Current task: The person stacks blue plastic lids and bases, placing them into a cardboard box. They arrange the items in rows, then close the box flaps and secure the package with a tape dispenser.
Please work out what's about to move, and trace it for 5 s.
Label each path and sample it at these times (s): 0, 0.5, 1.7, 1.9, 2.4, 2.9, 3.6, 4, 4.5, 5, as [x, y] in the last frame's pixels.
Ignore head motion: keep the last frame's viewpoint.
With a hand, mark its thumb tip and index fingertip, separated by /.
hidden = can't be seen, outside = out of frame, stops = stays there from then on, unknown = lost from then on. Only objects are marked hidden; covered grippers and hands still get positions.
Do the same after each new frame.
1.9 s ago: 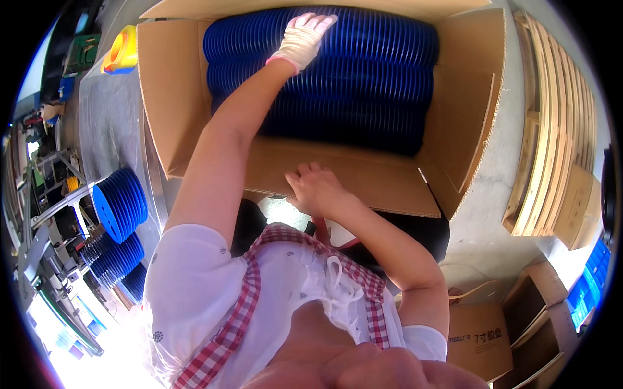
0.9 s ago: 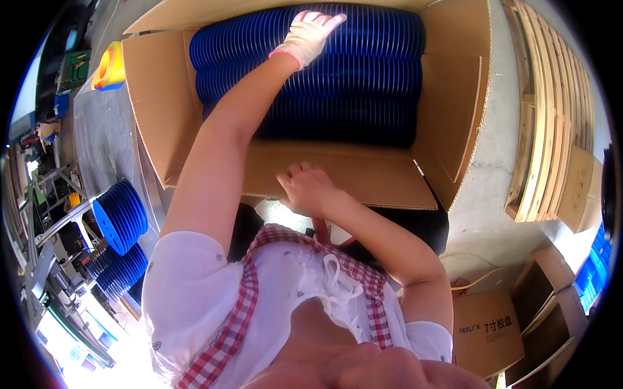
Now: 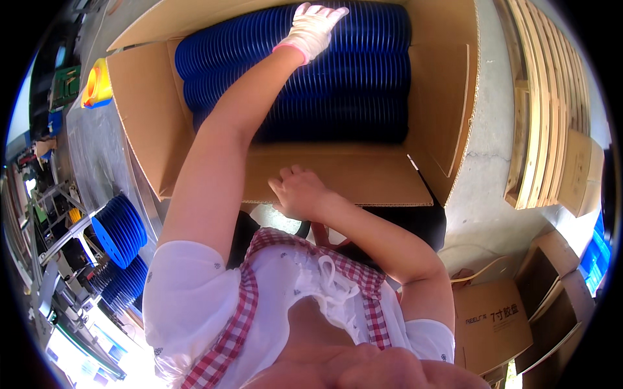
large cardboard box: [297, 97] [297, 97] [297, 97] [297, 97] [297, 97] [297, 97] [297, 97] [284, 90] [281, 88] [304, 108]
left hand: [328, 23]/[347, 11] [348, 24]/[343, 0] [364, 26]/[384, 11] [370, 25]/[385, 10] [386, 26]/[391, 3] [388, 32]/[409, 20] [163, 153]/[146, 137] [165, 161]/[144, 155] [158, 156]/[151, 153] [178, 180]/[170, 172]
right hand: [277, 206]/[279, 186] [254, 205]/[245, 195] [264, 210]/[259, 206] [263, 212]/[259, 208] [261, 210]/[262, 205] [267, 205]/[265, 200] [425, 88]/[448, 57] [444, 95]/[458, 85] [439, 112]/[448, 102] [450, 161]/[460, 146]

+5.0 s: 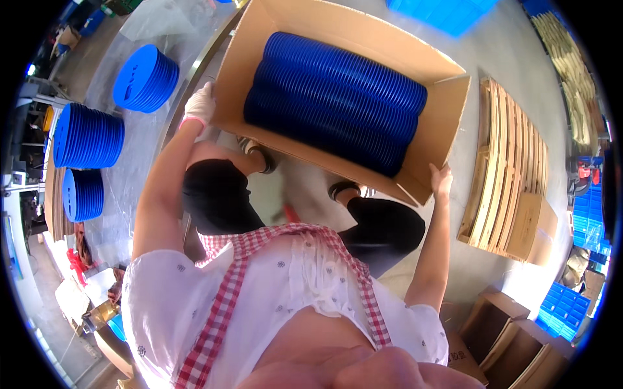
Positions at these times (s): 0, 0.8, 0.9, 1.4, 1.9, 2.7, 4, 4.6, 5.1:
large cardboard box: [337, 102] [336, 115] [337, 115] [342, 113] [332, 90] stops
flat cardboard sheet: [426, 141] [426, 141] [426, 141] [426, 141] [426, 141] [437, 140] [452, 97] [310, 63] [264, 51]
left hand: [213, 97]/[210, 88] [221, 92]/[217, 86] [221, 92]/[218, 86] [318, 113]/[337, 96] [387, 165]/[398, 155] [389, 168]/[402, 158] [351, 156]/[351, 149] [289, 77]/[300, 77] [205, 76]/[228, 69]
right hand: [430, 165]/[437, 160] [440, 149]/[454, 132] [443, 145]/[458, 127] [441, 141]/[456, 126] [433, 152]/[447, 134] [448, 142]/[458, 143] [505, 143]/[507, 134] [391, 98]/[390, 96] outside

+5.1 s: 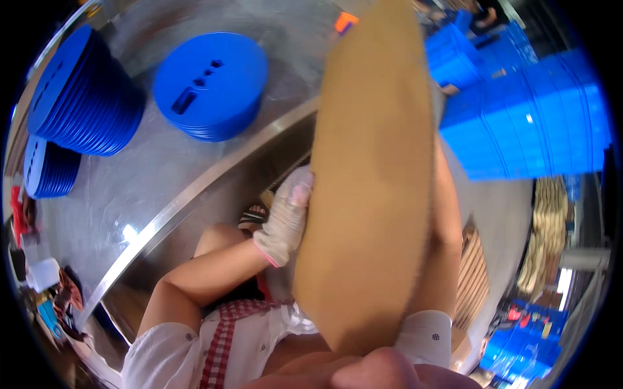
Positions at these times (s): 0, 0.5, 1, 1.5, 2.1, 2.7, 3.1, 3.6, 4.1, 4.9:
flat cardboard sheet: [370, 180] [358, 160] [374, 179] [377, 241] [349, 260] [358, 215] [355, 223] [357, 225] [371, 226] [371, 226]
blue and orange tape dispenser: [346, 22] [347, 24] [436, 153] [476, 303] [432, 279] [387, 254] [394, 259] [373, 249] stops
left hand: [311, 179]/[329, 173] [289, 169]/[299, 168] [301, 170]/[310, 168] [346, 205]/[341, 206] [327, 219]/[321, 217] [333, 185]/[328, 181] [331, 201]/[328, 197] [332, 202]/[327, 195] [283, 167]/[299, 136] [318, 187]/[318, 185]
right hand: [397, 91]/[404, 76] [376, 90]/[382, 78] [399, 105]/[394, 101] [484, 306]/[479, 294] [441, 275]/[430, 270] [394, 249]/[385, 250] [396, 259]/[387, 255] [374, 247]/[370, 248] stops

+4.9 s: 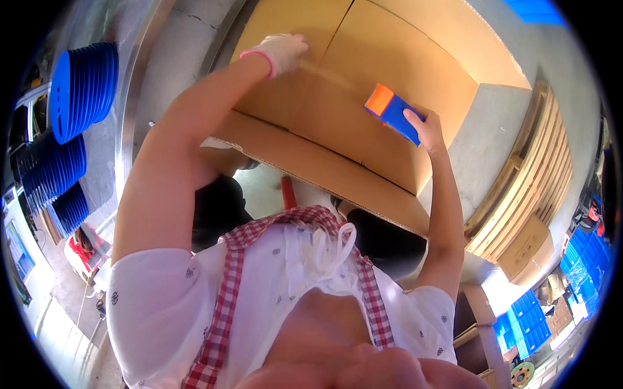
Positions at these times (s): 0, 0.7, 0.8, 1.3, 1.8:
blue and orange tape dispenser: [394, 114] [401, 117] [402, 116] [403, 115] [460, 123]
left hand: [292, 56]/[294, 54] [384, 89]/[386, 89] [384, 91]/[387, 90] [377, 82]/[382, 88] outside
right hand: [404, 110]/[401, 109] [412, 113]/[409, 110] [414, 113]/[410, 111] [414, 113]/[412, 110] [465, 133]/[466, 112]

